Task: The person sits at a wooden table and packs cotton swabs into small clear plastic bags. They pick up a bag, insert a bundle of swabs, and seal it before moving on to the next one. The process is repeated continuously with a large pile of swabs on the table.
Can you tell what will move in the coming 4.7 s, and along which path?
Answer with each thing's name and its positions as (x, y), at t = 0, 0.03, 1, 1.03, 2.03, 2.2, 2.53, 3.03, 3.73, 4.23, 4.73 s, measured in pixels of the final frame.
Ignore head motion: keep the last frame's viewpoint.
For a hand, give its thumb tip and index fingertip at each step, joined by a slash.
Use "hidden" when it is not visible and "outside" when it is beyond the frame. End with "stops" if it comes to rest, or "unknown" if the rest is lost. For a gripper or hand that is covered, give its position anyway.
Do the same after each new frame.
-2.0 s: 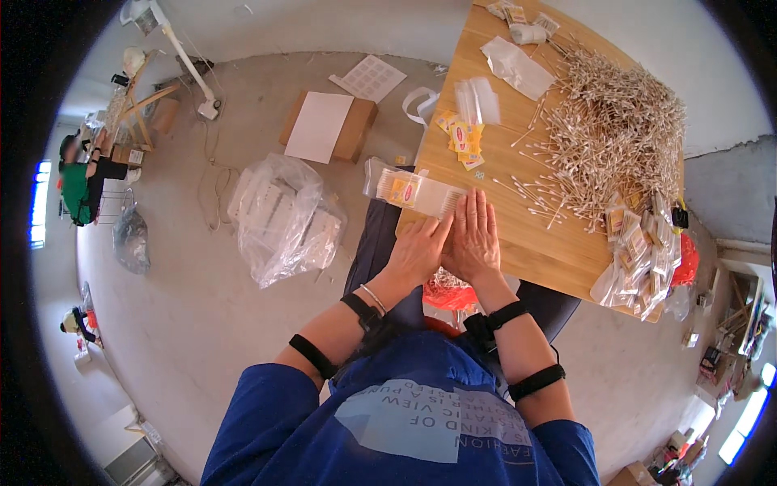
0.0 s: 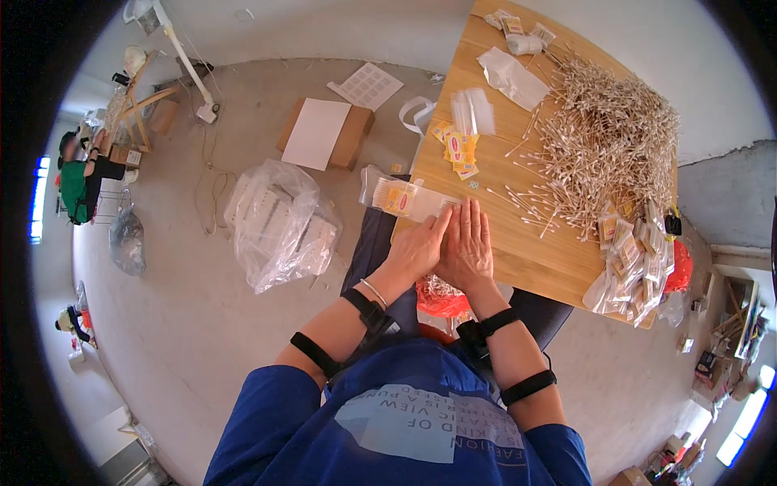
left hand: (437, 234)/(446, 206) (437, 234)/(447, 206) (437, 231)/(446, 203) (438, 231)/(446, 203) (438, 203)/(446, 184) (439, 204)/(446, 185) (439, 205)/(445, 183) (440, 203)/(449, 184) (437, 201)/(448, 185) (386, 180)/(382, 156) (443, 206)/(444, 179)

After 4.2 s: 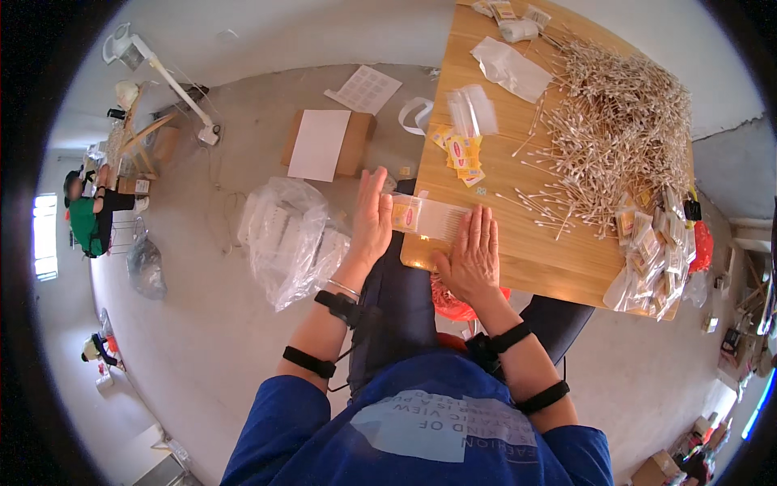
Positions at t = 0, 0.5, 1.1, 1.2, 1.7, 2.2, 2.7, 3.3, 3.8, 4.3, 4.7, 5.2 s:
aligned bundle of cotton swabs: (460, 225) (460, 228) (451, 225) (449, 225) (437, 220) (432, 218) (427, 217) (405, 211) (400, 211) (405, 212) (402, 205) (397, 212)
left hand: (390, 195)/(382, 170) (451, 217)/(449, 188) (443, 212)/(448, 188) (440, 214)/(444, 188) (390, 186)/(393, 170) (392, 188)/(405, 176) (366, 187)/(386, 168) unknown
right hand: (437, 252)/(470, 213) (442, 249)/(470, 213) (436, 248)/(460, 212) (433, 250)/(458, 213) (419, 249)/(447, 207) unknown

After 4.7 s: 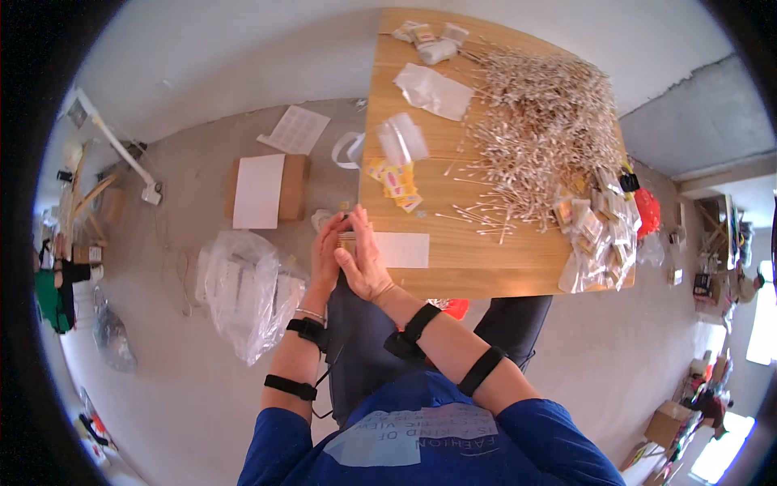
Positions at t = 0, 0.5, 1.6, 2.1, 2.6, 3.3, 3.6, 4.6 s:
small bunch of loose cotton swabs: hidden (483, 222) (445, 253) (441, 259) (444, 259) (440, 254) (439, 255) (445, 258)
left hand: (334, 230)/(343, 215) (385, 248)/(385, 224) (417, 264)/(417, 244) (417, 264)/(419, 254) (418, 263)/(420, 253) (419, 264)/(421, 242) (419, 264)/(419, 237) (417, 264)/(415, 234)
right hand: (336, 251)/(353, 212) (486, 238)/(495, 220) (465, 250)/(466, 232) (462, 233)/(466, 227) (465, 237)/(467, 228) (458, 248)/(457, 237) (456, 242)/(456, 229) (464, 263)/(469, 263)

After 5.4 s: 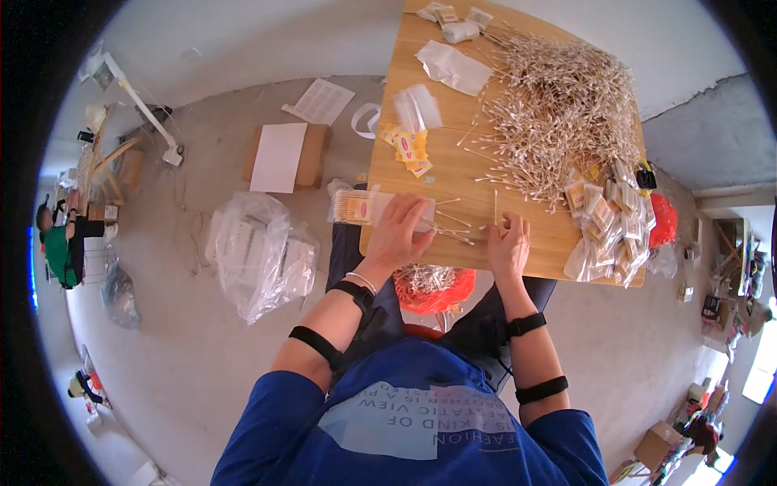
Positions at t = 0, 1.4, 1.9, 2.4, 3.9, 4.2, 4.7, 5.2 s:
right hand: (490, 227)/(500, 217) (488, 226)/(502, 216) (490, 207)/(492, 207) (470, 202)/(468, 189) (477, 221)/(478, 210) (475, 218)/(477, 200) (480, 209)/(482, 202) (463, 215)/(466, 205)

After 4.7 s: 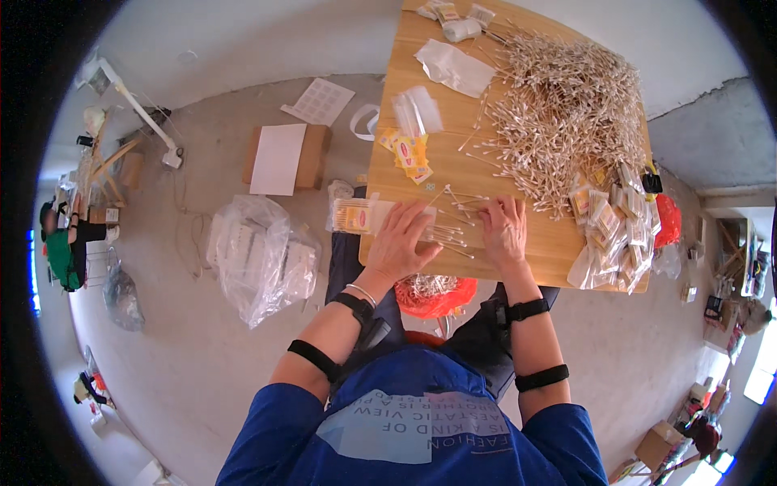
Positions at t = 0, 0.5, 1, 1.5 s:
right hand: (483, 215)/(484, 207) (465, 221)/(468, 211) (465, 219)/(464, 210) (456, 201)/(454, 190)

